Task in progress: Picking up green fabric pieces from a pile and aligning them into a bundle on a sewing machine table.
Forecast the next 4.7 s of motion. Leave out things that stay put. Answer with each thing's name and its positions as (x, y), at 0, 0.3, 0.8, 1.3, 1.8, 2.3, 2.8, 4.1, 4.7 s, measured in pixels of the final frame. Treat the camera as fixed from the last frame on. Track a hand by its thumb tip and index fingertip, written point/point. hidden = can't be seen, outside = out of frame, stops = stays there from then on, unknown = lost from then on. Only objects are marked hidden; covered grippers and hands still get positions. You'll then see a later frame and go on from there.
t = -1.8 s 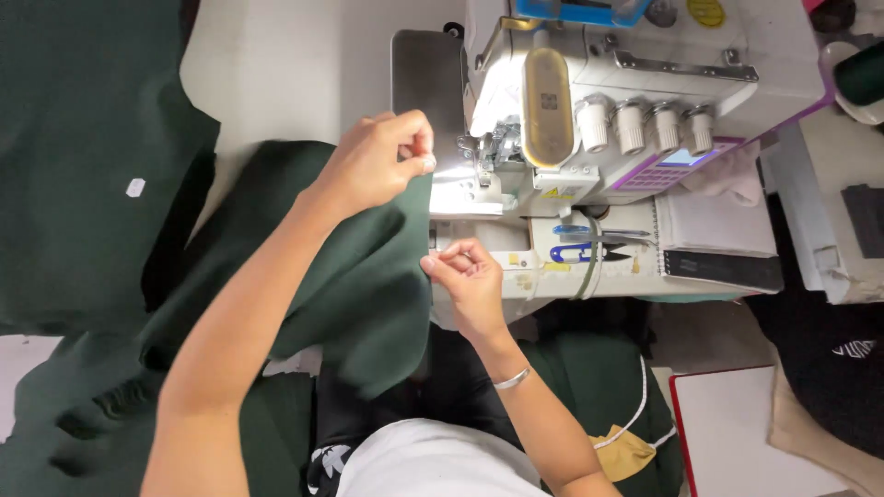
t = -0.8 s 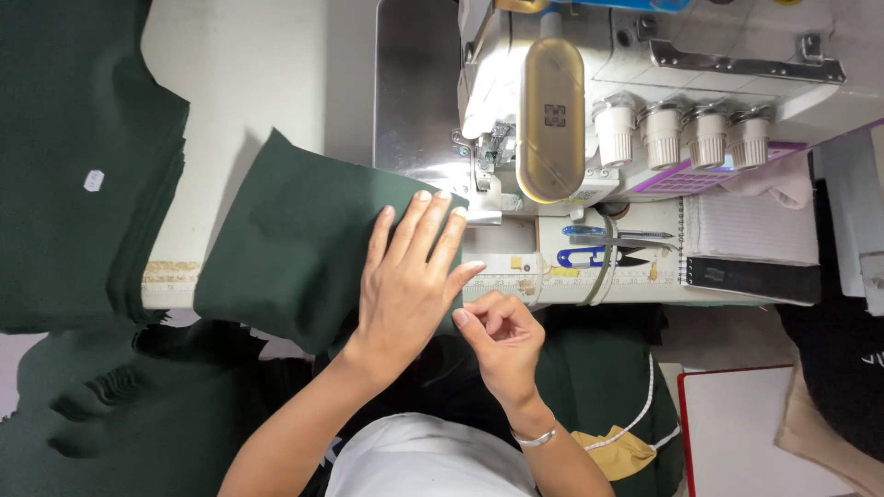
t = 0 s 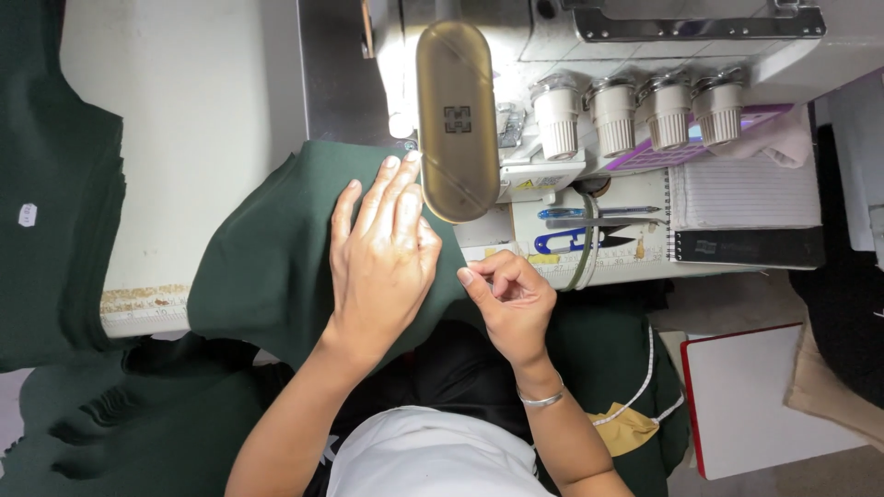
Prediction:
layered dark green fabric panels: (318, 251) (315, 252) (314, 252) (311, 272) (371, 362) (400, 416) (392, 400) (398, 395) (256, 448)
left hand: (417, 215)/(420, 194) (418, 214)/(420, 194) (419, 216)/(420, 204) (403, 232)/(391, 210) (354, 329)/(330, 311) (419, 402)/(410, 387) (353, 367)/(354, 358) (355, 352)/(349, 343) (196, 318)/(185, 335)
right hand: (461, 271)/(499, 301) (465, 264)/(503, 294) (464, 267)/(500, 299) (442, 304)/(478, 338) (443, 351)/(489, 389) (419, 388)/(459, 421) (433, 383)/(471, 417) (447, 377)/(485, 408) (355, 431)/(413, 476)

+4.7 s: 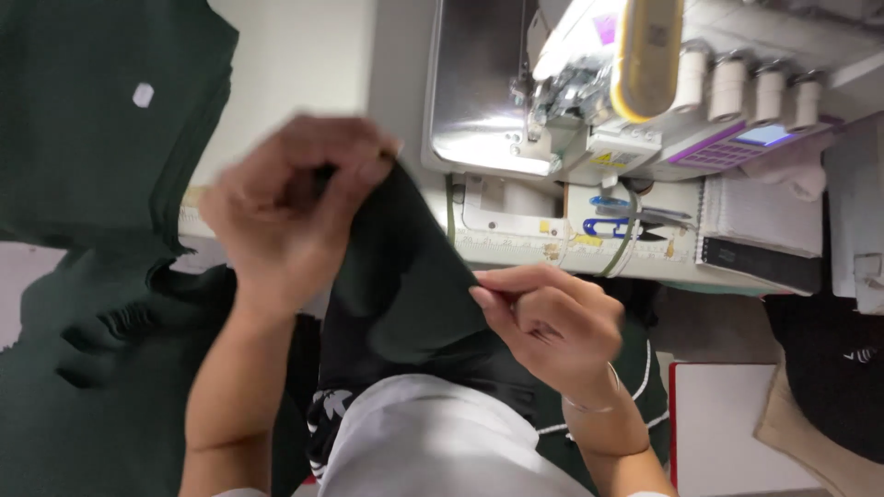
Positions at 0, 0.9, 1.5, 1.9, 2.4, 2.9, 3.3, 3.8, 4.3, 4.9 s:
layered dark green fabric panels: (407, 283) (371, 182) (416, 178) (424, 172) (430, 168) (420, 174) (426, 194) (425, 199) (412, 193) (402, 193)
left hand: (394, 153)/(386, 163) (499, 164)/(476, 129) (532, 181)/(521, 155) (520, 162)/(522, 139) (510, 162)/(520, 136) (498, 163)/(509, 163) (335, 190)/(313, 173) (322, 175)/(316, 167) (523, 162)/(522, 157) (515, 160)/(513, 154)
right hand: (478, 295)/(527, 337) (479, 230)/(513, 268) (519, 251)/(550, 290) (529, 231)/(560, 275) (532, 220)/(561, 263) (532, 225)/(549, 231) (524, 243)/(539, 234) (529, 254)/(535, 247) (533, 264)/(537, 262) (532, 264)/(553, 253)

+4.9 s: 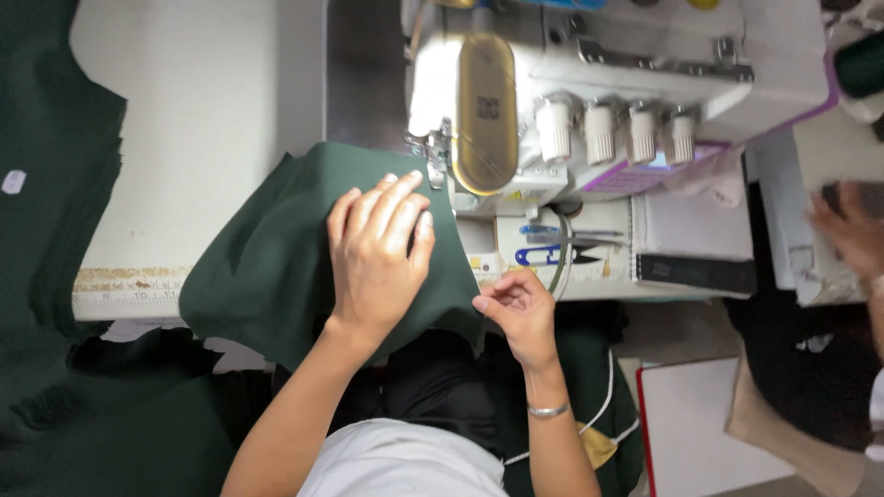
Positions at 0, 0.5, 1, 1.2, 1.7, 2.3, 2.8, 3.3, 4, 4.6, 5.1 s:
layered dark green fabric panels: (325, 248) (314, 257) (309, 254) (307, 250) (320, 242) (336, 225) (311, 220) (346, 198) stops
left hand: (427, 211)/(425, 204) (421, 212)/(419, 203) (419, 212)/(418, 200) (414, 203)/(416, 190) (414, 174)/(418, 162) (407, 133)/(409, 125) (169, 280)/(146, 277) unknown
right hand: (475, 300)/(496, 286) (467, 305)/(473, 296) (449, 318)/(454, 314) (444, 316)/(449, 313) (439, 299)/(443, 295) (439, 267)/(440, 260) (444, 268)/(445, 270) (427, 281)/(446, 273) (427, 321)/(425, 311) (408, 335)/(426, 328) (429, 223)/(421, 230)

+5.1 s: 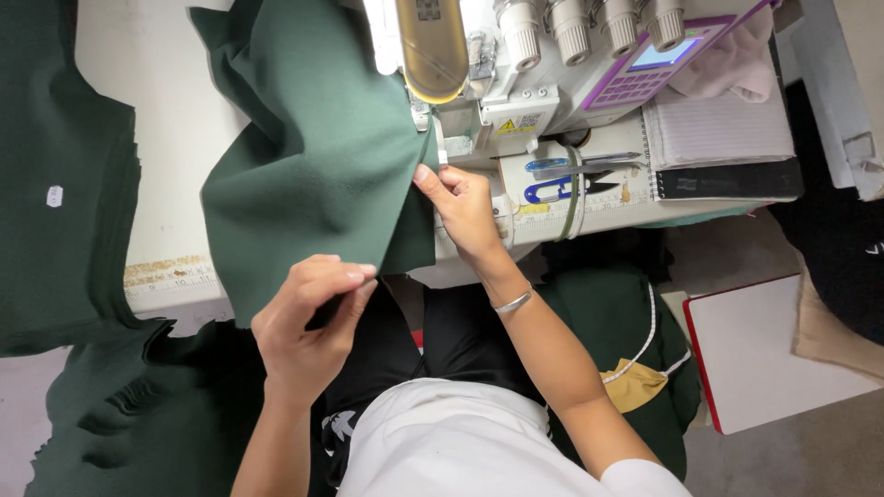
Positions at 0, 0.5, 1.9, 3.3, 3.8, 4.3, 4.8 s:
layered dark green fabric panels: (325, 159) (331, 160) (353, 191) (351, 197) (357, 186) stops
left hand: (377, 279)/(368, 281) (419, 302)/(438, 299) (444, 335)/(452, 334) (450, 328)/(451, 328) (313, 303)/(309, 309) (284, 321)/(283, 325) (310, 317)/(306, 318)
right hand: (422, 173)/(415, 182) (434, 243)/(431, 230) (455, 334)/(470, 320) (462, 320)/(464, 314) (464, 313)/(466, 307) (468, 314)/(469, 310) (468, 323)/(470, 320)

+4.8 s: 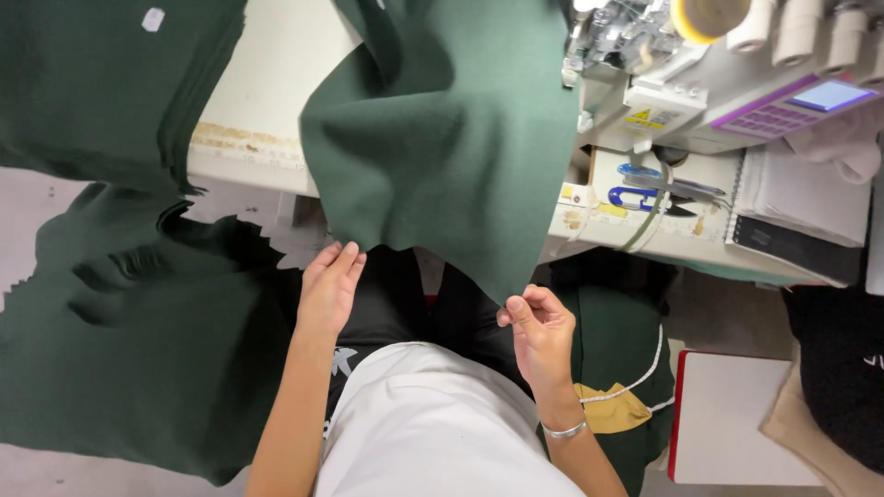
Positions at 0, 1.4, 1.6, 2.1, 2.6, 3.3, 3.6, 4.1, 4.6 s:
layered dark green fabric panels: (445, 124) (435, 122) (444, 125) (448, 127) (437, 125) (445, 119) (439, 111) (438, 107) (444, 104)
left hand: (351, 242)/(347, 243) (318, 247)/(310, 251) (320, 256)/(316, 261) (310, 262)/(308, 257) (299, 218)/(306, 211) (288, 182)/(299, 171) (301, 178)/(311, 166) (319, 187)/(320, 165) (326, 175)/(322, 153)
right hand: (512, 299)/(514, 296) (505, 297)/(511, 296) (514, 294)/(519, 291) (518, 296)/(520, 295) (510, 302)/(522, 304) (515, 319)/(523, 316) (505, 308)/(505, 303) (510, 304)/(509, 303) (511, 303)/(511, 303)

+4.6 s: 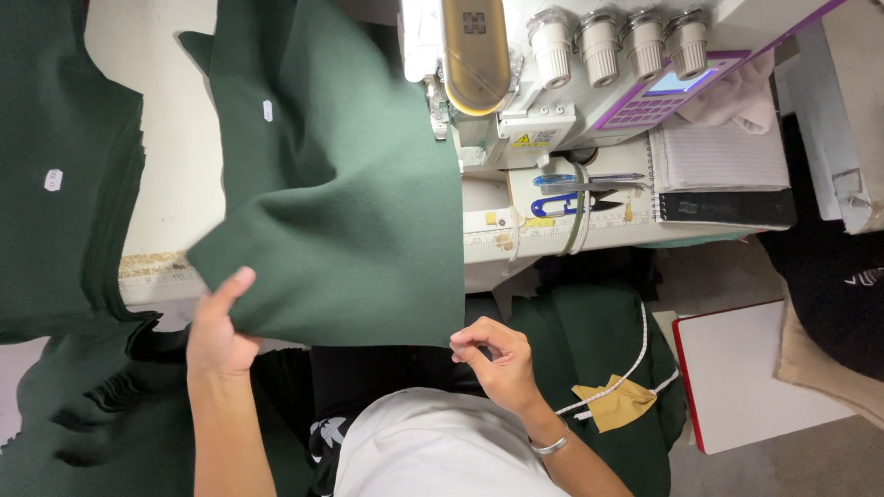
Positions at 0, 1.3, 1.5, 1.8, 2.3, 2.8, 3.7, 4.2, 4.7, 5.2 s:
layered dark green fabric panels: (338, 179) (345, 187) (342, 185) (341, 183) (330, 187) (330, 171) (325, 123) (294, 85) (257, 46) (268, 27)
left hand: (245, 276)/(242, 252) (266, 327)/(258, 309) (247, 297)/(234, 283) (245, 290)/(230, 280) (225, 283)/(211, 274) (221, 265)/(207, 255) (193, 171)/(183, 170) (164, 102)/(153, 98) (372, 60)/(382, 39) (414, 6)/outside
right hand: (456, 344)/(454, 346) (457, 336)/(456, 335) (456, 338)/(454, 338) (454, 339)/(452, 337) (444, 349)/(443, 342) (449, 331)/(448, 331) (451, 241)/(450, 234) (448, 179)/(440, 157) (398, 296)/(380, 284) (421, 181)/(423, 126)

